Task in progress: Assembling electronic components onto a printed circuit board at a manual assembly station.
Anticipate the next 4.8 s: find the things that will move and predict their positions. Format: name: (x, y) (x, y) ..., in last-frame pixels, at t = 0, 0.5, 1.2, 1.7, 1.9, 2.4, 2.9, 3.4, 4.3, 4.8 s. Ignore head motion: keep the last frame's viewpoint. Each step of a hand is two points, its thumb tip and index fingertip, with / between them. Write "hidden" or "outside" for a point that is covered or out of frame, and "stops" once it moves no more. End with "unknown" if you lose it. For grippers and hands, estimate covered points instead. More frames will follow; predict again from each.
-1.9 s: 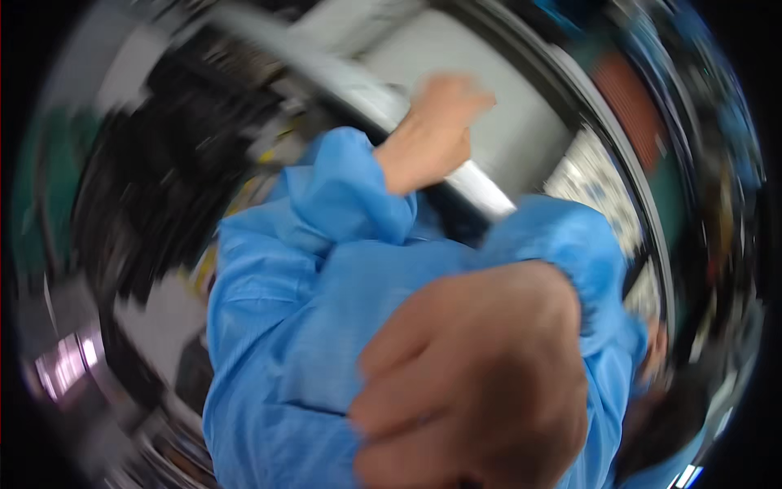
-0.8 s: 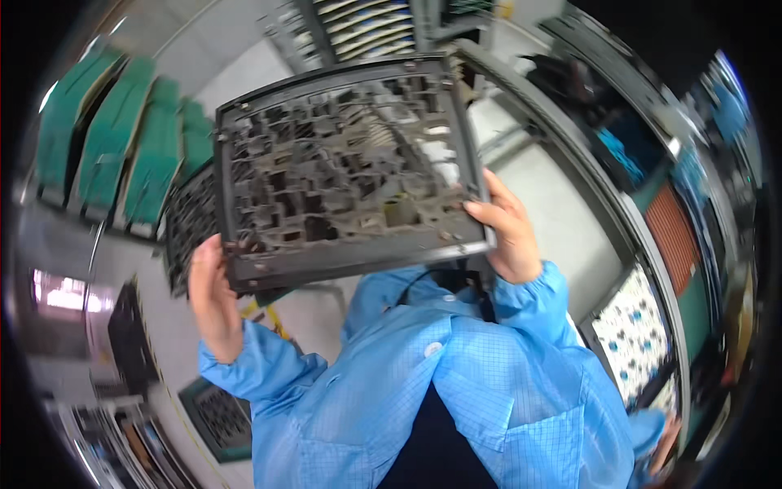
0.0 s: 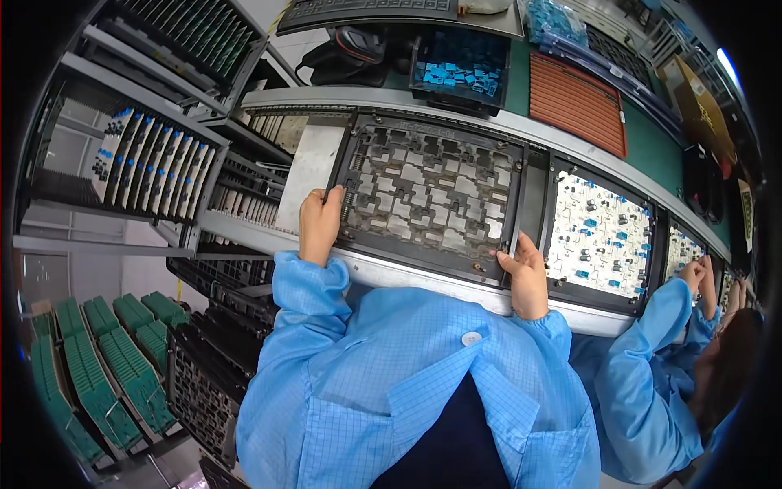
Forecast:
black PCB carrier pallet: (428, 196) (423, 195) (443, 194) stops
orange ribbed tray: (578, 103) (578, 103) (570, 109) (574, 117) (565, 123) (565, 115) (576, 125) stops
clear plastic component tube: hidden hidden hidden hidden hidden (603, 86) (626, 86) (641, 237) (589, 200) (574, 207)
left hand: (338, 187)/(332, 198) (336, 193)/(328, 205) (519, 155)/(509, 129) (563, 108)/(553, 111) (560, 127)/(554, 133) (557, 147)/(550, 145) (538, 159)/(547, 152) (645, 119)/(648, 144) (597, 52)/(606, 76) (566, 71)/(570, 96)
right hand: (498, 255)/(501, 226) (494, 257)/(501, 230) (614, 112)/(629, 111) (618, 124)/(615, 114) (611, 122)/(606, 110) (581, 74)/(583, 64) (614, 85)/(602, 64) (603, 293)/(615, 296) (546, 339)/(561, 314) (553, 342)/(569, 316)

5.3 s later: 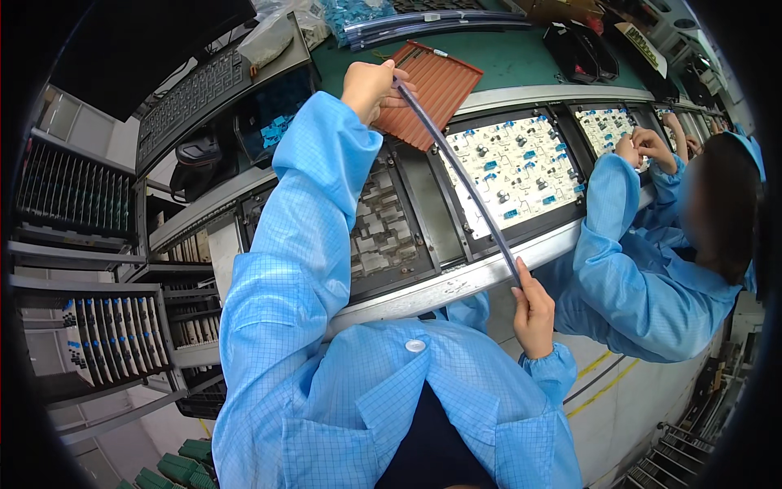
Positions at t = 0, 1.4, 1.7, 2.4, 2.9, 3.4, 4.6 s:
orange ribbed tray: (426, 94) (426, 95) (426, 97) (439, 96) (457, 97) stops
clear plastic component tube: (464, 175) (529, 157) (529, 159) (530, 191) (526, 226) (525, 231) (552, 224)
left hand: (390, 59)/(404, 76) (366, 87)/(362, 92) (357, 106)/(358, 104) (415, 129)/(407, 125) (427, 118)/(430, 119) (432, 122)/(438, 118) (430, 127)/(437, 119)
right hand: (523, 292)/(520, 260) (541, 287)/(548, 261) (542, 285)/(549, 258) (559, 311)/(563, 292) (565, 339)/(568, 319) (565, 346)/(567, 324) (621, 340)/(621, 309)

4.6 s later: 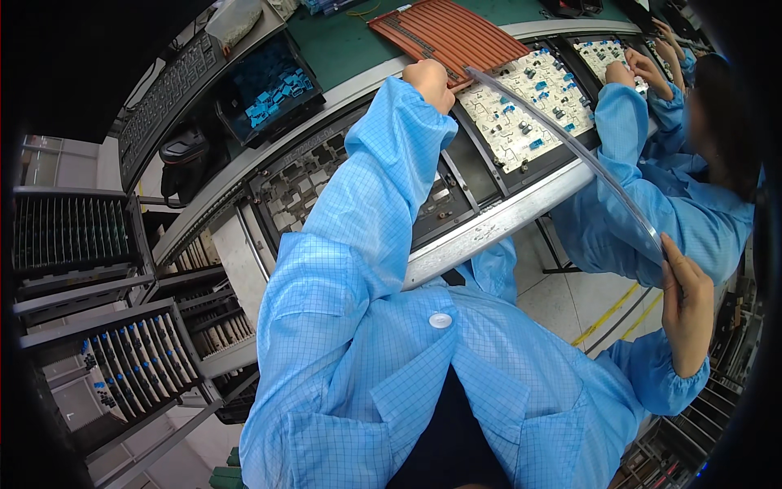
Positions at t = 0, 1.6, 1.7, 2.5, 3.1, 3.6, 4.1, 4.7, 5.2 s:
clear plastic component tube: (580, 149) (584, 139) (583, 138) (542, 160) (536, 162) (539, 161) (544, 161) (577, 138) (594, 128)
right hand: (669, 266)/(664, 234) (684, 257)/(679, 225) (683, 257)/(677, 225) (598, 266)/(597, 245) (586, 262)/(585, 243) (589, 262)/(587, 243) (597, 264)/(595, 245) (677, 248)/(668, 217) (700, 244)/(690, 211)

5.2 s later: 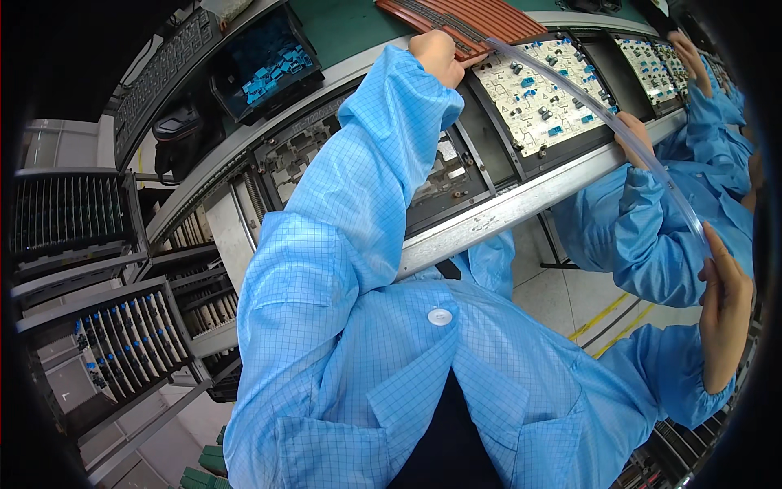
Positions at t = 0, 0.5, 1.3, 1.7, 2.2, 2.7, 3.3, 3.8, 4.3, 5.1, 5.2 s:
clear plastic component tube: (615, 122) (614, 123) (561, 144) (573, 146) (584, 143) (605, 130) (623, 121) (641, 91) (657, 61) (622, 38) (616, 36)
left hand: (441, 35)/(447, 26) (443, 39)/(447, 29) (443, 41)/(445, 32) (449, 38)/(451, 27) (451, 42)/(452, 31) (451, 38)/(452, 30) (446, 37)/(450, 30) (445, 28)/(450, 17) (423, 24)/(425, 8) (426, 36)/(432, 25) (423, 37)/(429, 26)
right hand: (714, 261)/(708, 225) (714, 260)/(708, 225) (610, 255)/(608, 238) (620, 262)/(619, 245) (638, 258)/(637, 238) (690, 266)/(685, 229) (722, 251)/(713, 218) unknown

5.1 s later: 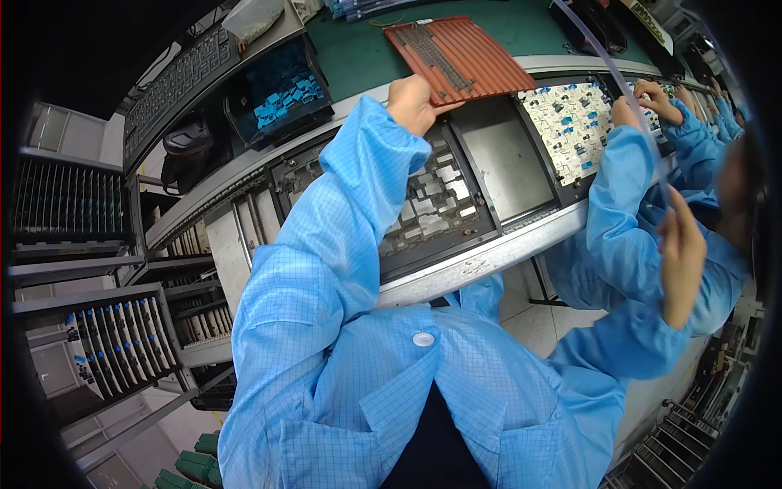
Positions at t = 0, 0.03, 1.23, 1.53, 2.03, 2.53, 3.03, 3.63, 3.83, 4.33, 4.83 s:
orange ribbed tray: (457, 59) (458, 59) (427, 57) (427, 57) (426, 57) (420, 57) stops
clear plastic component tube: (623, 88) (618, 86) (554, 74) (520, 82) (495, 118) (470, 141) (428, 156) (413, 185) (414, 190) (400, 203) (367, 206)
left hand: (432, 77)/(439, 66) (430, 78)/(437, 67) (374, 69)/(370, 73) (377, 78)/(370, 77) (367, 75)/(362, 79) (308, 58)/(330, 53) (275, 86)/(316, 72) (245, 147)/(288, 120) (251, 152)/(283, 124) (240, 169)/(264, 117) (204, 195)/(224, 131)
right hand: (669, 214)/(669, 185) (660, 204)/(660, 177) (564, 148)/(558, 128) (562, 195)/(559, 171) (561, 232)/(558, 213) (562, 250)/(556, 232) (555, 247)/(551, 228) (542, 258)/(532, 245) (541, 259)/(537, 242) (539, 262)/(537, 242) (525, 250)/(517, 231)

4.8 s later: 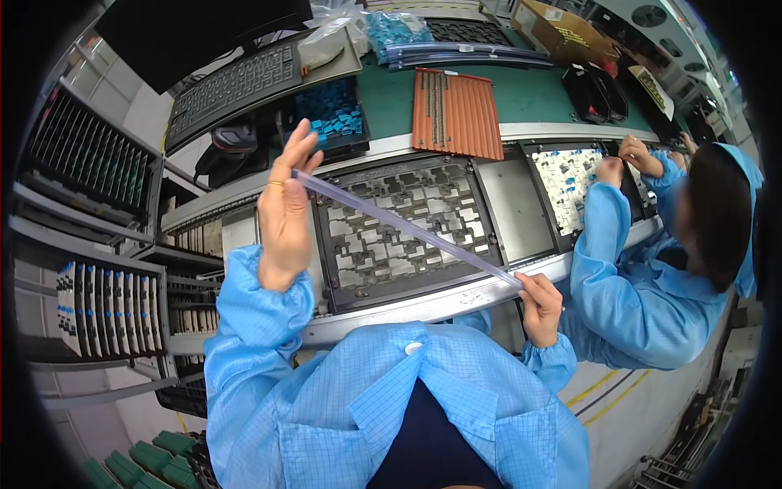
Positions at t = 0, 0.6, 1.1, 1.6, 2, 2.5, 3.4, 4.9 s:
clear plastic component tube: (409, 229) (500, 95) (480, 43) (451, 40) (423, 36) hidden hidden hidden
left hand: (290, 179)/(309, 133) (322, 254)/(311, 234) (332, 268)/(321, 245) (326, 276)/(322, 258) (330, 275)/(326, 261) (331, 277)/(328, 262) (331, 270)/(330, 258) (323, 219)/(320, 203)
right hand: (522, 291)/(518, 273) (561, 194)/(561, 180) (530, 56)/(525, 51) (504, 44)/(496, 39) (413, 27)/(427, 24) (437, 9)/(436, 12) (466, 13)/(462, 21) (493, 109)/(496, 116)

